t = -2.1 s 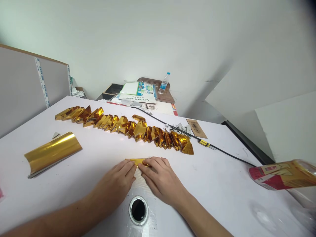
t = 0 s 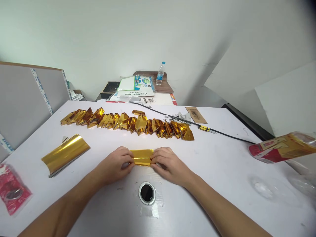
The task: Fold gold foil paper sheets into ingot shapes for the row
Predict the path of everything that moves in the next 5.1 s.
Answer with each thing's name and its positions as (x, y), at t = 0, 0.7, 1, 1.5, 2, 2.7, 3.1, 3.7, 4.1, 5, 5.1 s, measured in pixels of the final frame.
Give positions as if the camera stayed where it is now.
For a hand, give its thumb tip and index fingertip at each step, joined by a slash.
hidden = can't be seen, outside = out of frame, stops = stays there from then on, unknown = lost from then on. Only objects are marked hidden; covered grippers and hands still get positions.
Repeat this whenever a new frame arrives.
left hand: (133, 163)/(134, 166) (132, 158)/(129, 162) (132, 158)/(129, 162) (131, 158)/(142, 159) (122, 165)/(131, 166) (127, 161)/(137, 159) (132, 171)/(140, 167) (135, 167)/(142, 165) (132, 167)/(141, 165) (138, 171)/(143, 164) (138, 169)/(142, 165)
right hand: (151, 164)/(151, 165) (148, 157)/(150, 159) (148, 156)/(151, 159) (148, 158)/(142, 158) (156, 165)/(151, 165) (151, 164)/(152, 160) (151, 158)/(147, 146) (148, 164)/(143, 162) (155, 165)/(150, 163) (145, 175)/(146, 165) (145, 172)/(147, 163)

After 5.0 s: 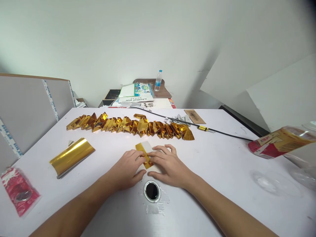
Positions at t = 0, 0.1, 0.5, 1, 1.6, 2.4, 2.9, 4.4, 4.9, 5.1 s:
left hand: (143, 171)/(147, 164) (143, 169)/(146, 165) (142, 165)/(145, 163) (140, 164)/(142, 166) (142, 163)/(142, 165) (140, 162)/(140, 165) (139, 166)/(147, 167) (148, 179)/(153, 164) (150, 176)/(154, 163) (149, 175)/(154, 163)
right hand: (149, 174)/(150, 165) (149, 172)/(151, 163) (152, 163)/(151, 163) (152, 165)/(150, 167) (151, 161)/(152, 165) (151, 167)/(147, 166) (153, 171)/(149, 169) (158, 163)/(150, 159) (158, 159)/(153, 155) (158, 162)/(150, 157)

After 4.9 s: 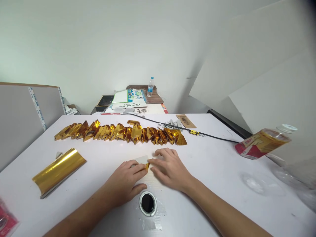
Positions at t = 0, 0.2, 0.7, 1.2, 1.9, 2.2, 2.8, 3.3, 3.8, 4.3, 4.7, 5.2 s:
small gold foil sheet with white back: (144, 167) (143, 167) (142, 165) (142, 165) (139, 167) (141, 171) (141, 169) (135, 173) (136, 178) (136, 184) (137, 185) (138, 181)
left hand: (145, 187)/(149, 172) (144, 186)/(148, 172) (146, 176)/(147, 169) (140, 174)/(145, 167) (140, 171)/(143, 169) (134, 169)/(142, 165) (137, 166)/(140, 159) (137, 163)/(133, 166) (138, 165)/(138, 165) (140, 172)/(138, 166) (142, 169)/(139, 169) (143, 169)/(142, 172)
right hand: (153, 167)/(148, 163) (153, 170)/(144, 165) (152, 168)/(146, 158) (149, 172)/(143, 164) (145, 175)/(139, 165) (144, 170)/(141, 161) (146, 170)/(142, 160) (138, 164)/(141, 163) (144, 165)/(141, 162) (144, 170)/(142, 170) (146, 169)/(143, 171) (146, 165)/(144, 169)

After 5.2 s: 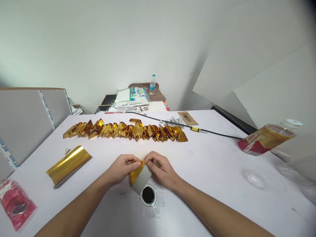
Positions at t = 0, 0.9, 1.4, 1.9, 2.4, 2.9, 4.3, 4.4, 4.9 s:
small gold foil sheet with white back: (139, 175) (138, 175) (138, 176) (139, 176) (141, 164) (141, 167) (143, 163) (144, 163) (143, 160)
left hand: (143, 164)/(143, 167) (142, 162)/(140, 166) (144, 166)/(142, 167) (142, 164)/(141, 168) (138, 158)/(137, 159) (138, 160)/(136, 163) (141, 172)/(140, 171) (141, 171)/(140, 170) (137, 165)/(137, 169)
right hand: (146, 160)/(144, 164) (141, 164)/(143, 165) (141, 164)/(144, 166) (142, 163)/(146, 167) (148, 154)/(151, 158) (146, 157)/(147, 162) (148, 171)/(148, 167) (148, 169)/(147, 165) (149, 163)/(150, 167)

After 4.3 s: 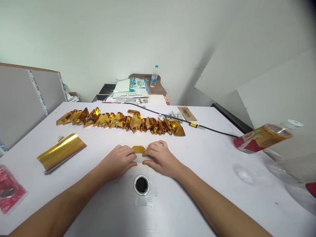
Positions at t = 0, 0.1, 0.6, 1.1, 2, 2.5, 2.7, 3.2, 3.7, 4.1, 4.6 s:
left hand: (136, 163)/(134, 162) (135, 162)/(134, 161) (133, 156)/(132, 159) (132, 154)/(131, 159) (123, 162)/(135, 161) (118, 159)/(125, 163) (123, 161)/(126, 162) (133, 166)/(133, 167) (131, 165)/(135, 167) (137, 165)/(135, 165) (134, 163)/(136, 166)
right hand: (143, 162)/(144, 158) (143, 161)/(143, 157) (145, 155)/(146, 159) (144, 154)/(145, 157) (147, 157)/(139, 158) (158, 161)/(150, 163) (151, 160)/(149, 162) (140, 160)/(137, 159) (134, 172)/(139, 162) (137, 161)/(138, 162) (140, 161)/(139, 163)

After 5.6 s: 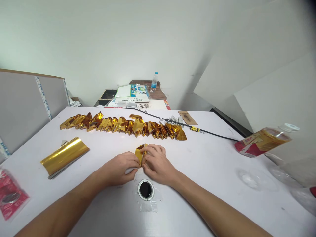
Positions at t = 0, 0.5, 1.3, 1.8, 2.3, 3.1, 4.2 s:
left hand: (135, 171)/(141, 174) (132, 173)/(142, 175) (141, 178)/(144, 171) (128, 162)/(126, 165) (127, 158)/(133, 160) (137, 164)/(140, 160) (143, 163)/(143, 160)
right hand: (144, 166)/(144, 167) (145, 165)/(140, 166) (147, 167)/(141, 157) (145, 165)/(142, 163) (147, 164)/(144, 164) (145, 167)/(145, 163) (149, 159)/(147, 161)

